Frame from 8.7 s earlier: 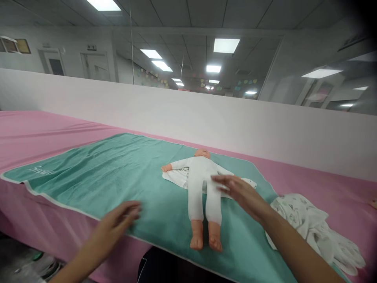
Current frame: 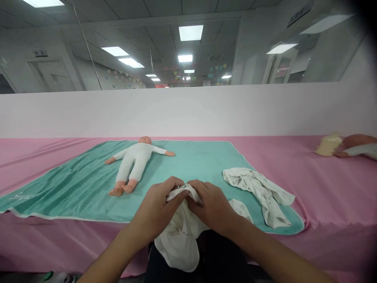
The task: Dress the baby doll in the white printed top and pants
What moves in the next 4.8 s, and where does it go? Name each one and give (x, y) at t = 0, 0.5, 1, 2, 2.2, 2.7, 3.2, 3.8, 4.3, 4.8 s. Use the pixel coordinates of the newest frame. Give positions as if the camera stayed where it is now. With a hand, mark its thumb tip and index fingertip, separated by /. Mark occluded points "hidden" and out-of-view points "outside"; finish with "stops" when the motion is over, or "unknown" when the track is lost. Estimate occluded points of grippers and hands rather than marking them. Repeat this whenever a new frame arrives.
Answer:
white printed baby top: (181, 228) (188, 185) (193, 167) (193, 158) (193, 157) (175, 168) (189, 201) (189, 180) (193, 173) (192, 168)
left hand: (185, 189)/(183, 193) (154, 160)/(158, 158) (172, 157)/(173, 155) (168, 147)/(167, 150) (167, 146)/(169, 147) (169, 140)/(165, 146) (181, 156)/(182, 145) (149, 152)/(154, 153) (171, 154)/(167, 157) (182, 159)/(183, 158)
right hand: (189, 200)/(188, 193) (207, 163)/(208, 164) (209, 151)/(210, 153) (220, 144)/(217, 144) (221, 140)/(220, 143) (187, 158)/(187, 160) (185, 146)/(180, 155) (221, 165)/(227, 165) (208, 155)/(212, 157) (199, 159)/(198, 157)

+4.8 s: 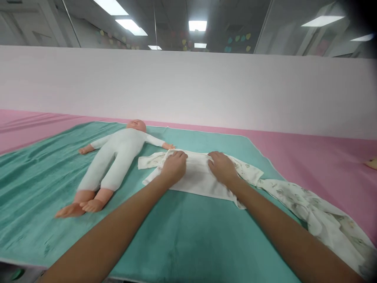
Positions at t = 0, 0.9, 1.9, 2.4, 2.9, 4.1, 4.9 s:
left hand: (183, 159)/(186, 157) (179, 159)/(179, 150) (198, 186)/(197, 173) (197, 191)/(198, 186) (200, 188)/(193, 191) (163, 185)/(172, 174) (112, 143)/(121, 146)
right hand: (209, 162)/(207, 157) (208, 157)/(209, 156) (198, 158)/(202, 152) (199, 157)/(203, 151) (199, 157)/(203, 151) (192, 206)/(191, 183) unknown

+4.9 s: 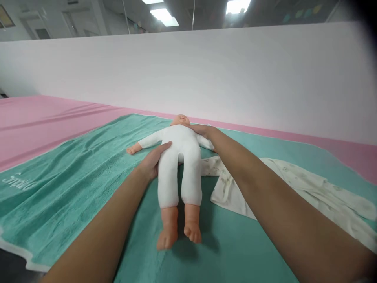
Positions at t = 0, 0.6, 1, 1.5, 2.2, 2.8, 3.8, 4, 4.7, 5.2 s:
baby doll with white cloth body: (180, 148) (332, 174) (313, 192) (313, 202) (342, 217) (330, 201) (350, 210) (358, 219) (346, 214) (316, 210)
white printed baby top: (277, 187) (277, 187) (277, 187) (246, 193) (247, 192) (276, 205) (289, 196) (292, 193) (302, 186) (322, 213)
left hand: (172, 142)/(176, 146) (354, 178)/(299, 154) (330, 198)/(303, 181) (251, 183)/(255, 176) (225, 170)/(225, 165) (312, 193)/(294, 175) unknown

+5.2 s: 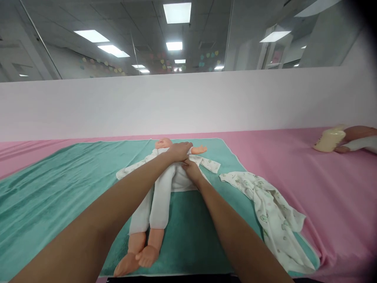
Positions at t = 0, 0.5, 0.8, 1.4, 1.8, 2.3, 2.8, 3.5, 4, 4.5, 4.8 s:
white printed baby top: (183, 178) (186, 175) (186, 176) (186, 174) (169, 167) (160, 168) (165, 162) stops
white printed baby pants: (270, 206) (270, 206) (270, 206) (270, 206) (270, 206) (270, 206) (270, 206) (261, 199) hidden outside hidden
left hand: (187, 156)/(190, 152) (179, 154)/(185, 154) (178, 155)/(183, 156) (190, 156)/(192, 155) (165, 149)/(168, 149) (147, 162)/(147, 162) (154, 168)/(153, 160) (138, 162)/(135, 172) unknown
right hand: (183, 166)/(179, 162) (201, 161)/(199, 160) (202, 153)/(203, 157) (187, 158)/(188, 150) (179, 161)/(173, 158) (172, 168)/(171, 161) (175, 157)/(175, 152) (261, 197)/(259, 195) outside/(182, 277) outside unknown

